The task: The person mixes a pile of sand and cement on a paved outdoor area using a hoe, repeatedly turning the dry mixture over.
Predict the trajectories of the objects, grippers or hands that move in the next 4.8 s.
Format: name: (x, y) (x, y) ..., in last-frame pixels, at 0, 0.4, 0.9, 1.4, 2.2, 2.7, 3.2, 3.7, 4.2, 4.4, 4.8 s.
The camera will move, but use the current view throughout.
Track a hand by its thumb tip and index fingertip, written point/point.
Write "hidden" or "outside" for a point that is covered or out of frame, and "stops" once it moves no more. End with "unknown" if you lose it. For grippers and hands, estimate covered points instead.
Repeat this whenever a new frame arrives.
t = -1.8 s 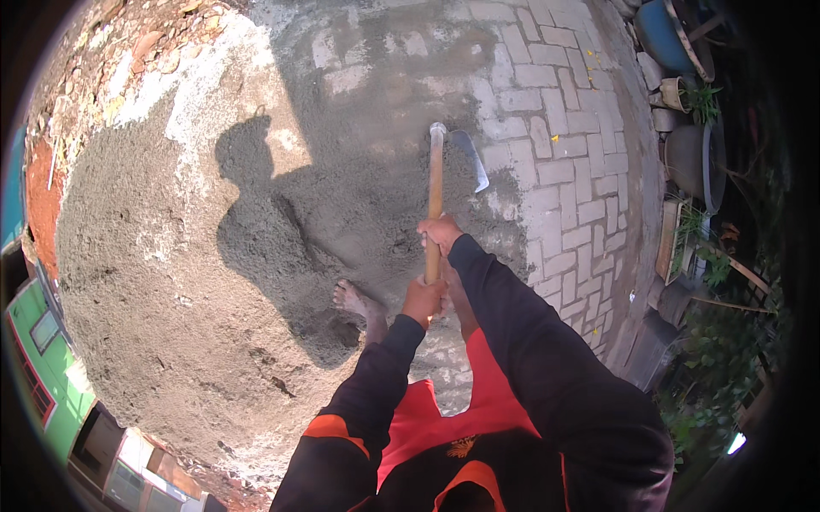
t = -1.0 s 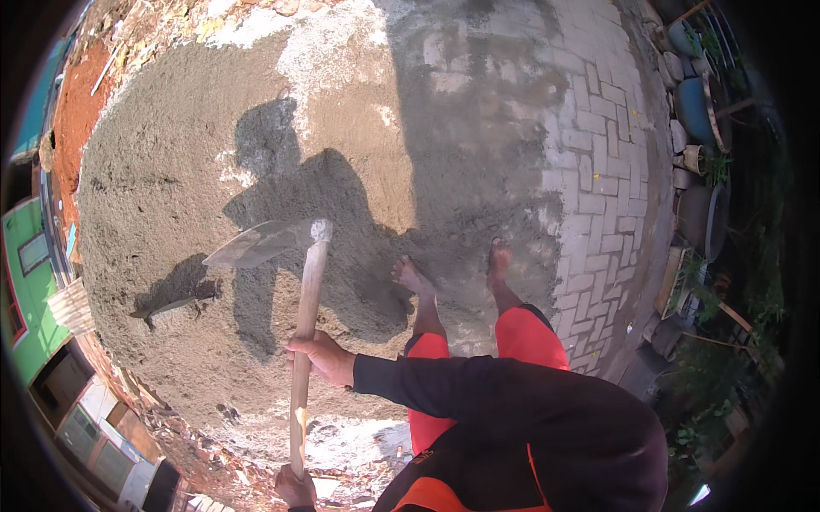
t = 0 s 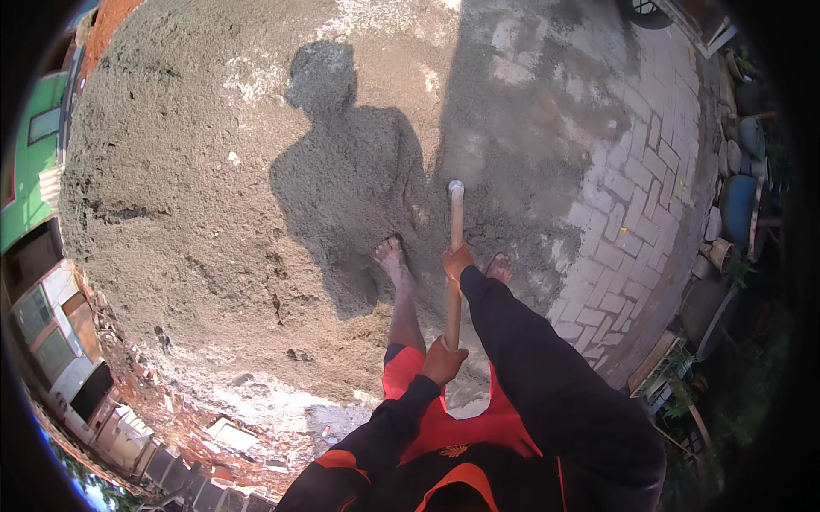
wooden-handled hoe: (456, 243) (417, 270) (127, 248) (545, 269) (512, 284) (345, 294) (270, 324) (546, 360) (513, 346) (467, 330) (477, 298)
left hand: (464, 350)/(453, 347) (357, 367)/(358, 356) (107, 356)/(105, 356) (486, 400)/(480, 387) (488, 358)/(484, 355) (330, 371)/(326, 365) (218, 416)/(214, 414) (496, 415)/(493, 408) (479, 394)/(474, 391) (429, 401)/(426, 393) (437, 384)/(437, 373)
right hand: (446, 251)/(462, 246) (438, 222)/(438, 228) (98, 234)/(106, 225) (530, 266)/(532, 269) (484, 300)/(487, 303) (333, 300)/(340, 301) (236, 366)/(239, 364) (527, 359)/(526, 360) (489, 343)/(489, 344) (435, 341)/(435, 340) (448, 319)/(454, 320)

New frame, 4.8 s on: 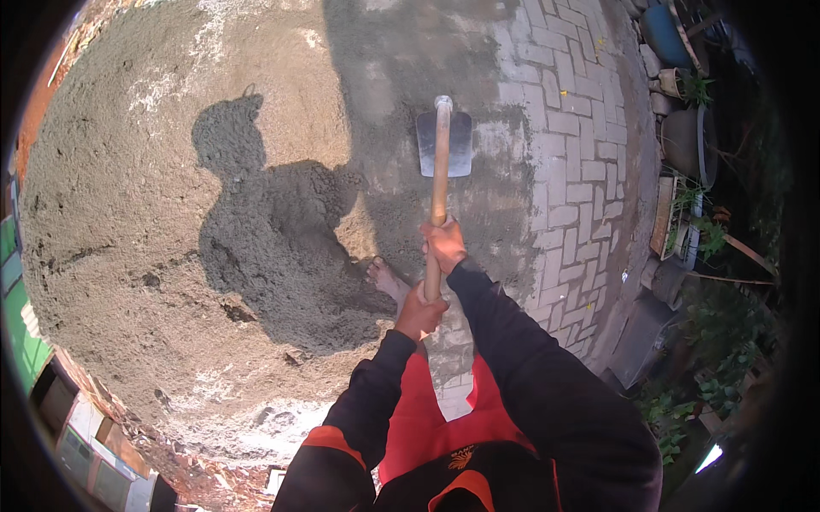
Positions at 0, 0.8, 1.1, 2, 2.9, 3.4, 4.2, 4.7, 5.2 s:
wooden-handled hoe: (439, 186) (345, 183) (422, 123) (371, 57) (142, 235) (284, 1) (506, 334) (533, 338) (467, 383)
left hand: (445, 303)/(440, 292) (385, 308)/(377, 298) (483, 253)/(469, 247) (393, 114)/(389, 119) (200, 392)/(189, 388) (341, 36)/(381, 20) (491, 322)/(493, 316) (514, 319)/(516, 315) (449, 379)/(450, 374)
right hand: (422, 225)/(430, 225) (341, 240)/(349, 233) (425, 182)/(431, 177) (365, 94)/(369, 94) (116, 188)/(127, 190) (314, 3)/(311, 0) (515, 303)/(498, 293) (523, 350)/(521, 345) (474, 379)/(465, 371)

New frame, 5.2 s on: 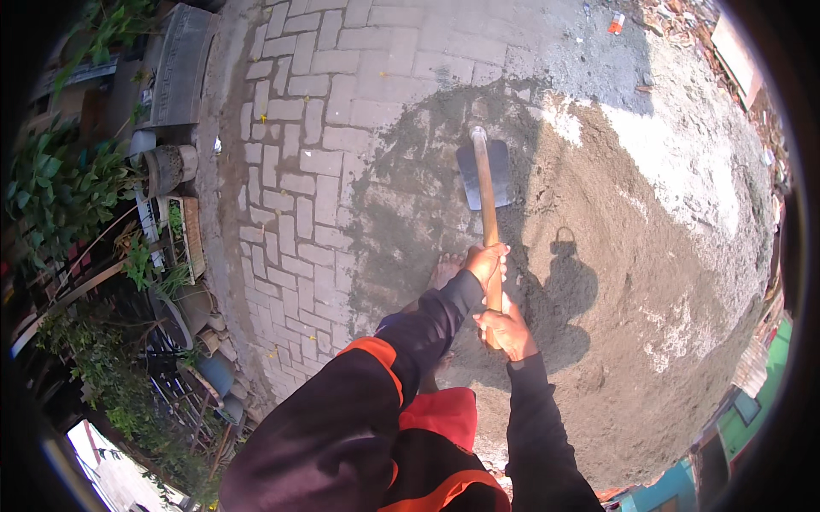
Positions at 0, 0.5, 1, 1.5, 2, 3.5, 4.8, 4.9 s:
wooden-handled hoe: (488, 218) (434, 147) (490, 122) (552, 203) (588, 173) (522, 185) (640, 474) (620, 479)
left hand: (509, 247)/(504, 252) (453, 179)/(448, 180) (501, 158)/(493, 160) (545, 258)/(539, 250) (577, 209)/(569, 205) (526, 217)/(517, 221) (654, 473)/(649, 471) (635, 482)/(631, 480)
right hand: (480, 316)/(484, 296) (445, 228)/(447, 226) (481, 201)/(482, 201) (517, 290)/(519, 282) (573, 234)/(570, 233) (510, 275)/(507, 272) outside outside

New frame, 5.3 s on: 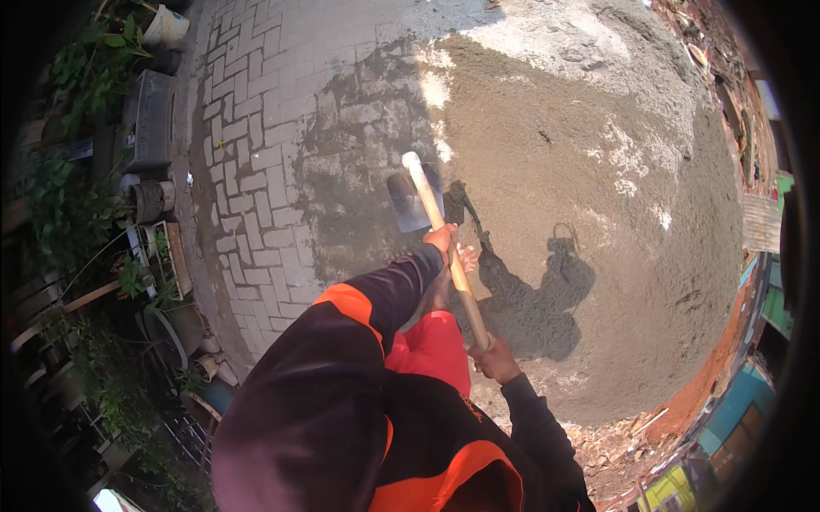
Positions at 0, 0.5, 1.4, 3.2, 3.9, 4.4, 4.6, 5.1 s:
wooden-handled hoe: (437, 224) (341, 195) (582, 291) (360, 242) (534, 359) (589, 436) (513, 380) (365, 305)
left hand: (454, 226)/(449, 231) (365, 212)/(362, 218) (592, 294)/(589, 296) (387, 263)/(387, 265) (524, 311)/(520, 315) (597, 425)/(596, 429) (523, 366)/(520, 370) (383, 312)/(381, 317)
right hand: (467, 348)/(473, 343) (353, 237)/(355, 237) (601, 378)/(601, 374) (375, 296)/(377, 294) (552, 420)/(557, 412) (618, 501)/(620, 501) (526, 462)/(534, 461) (378, 348)/(379, 344)

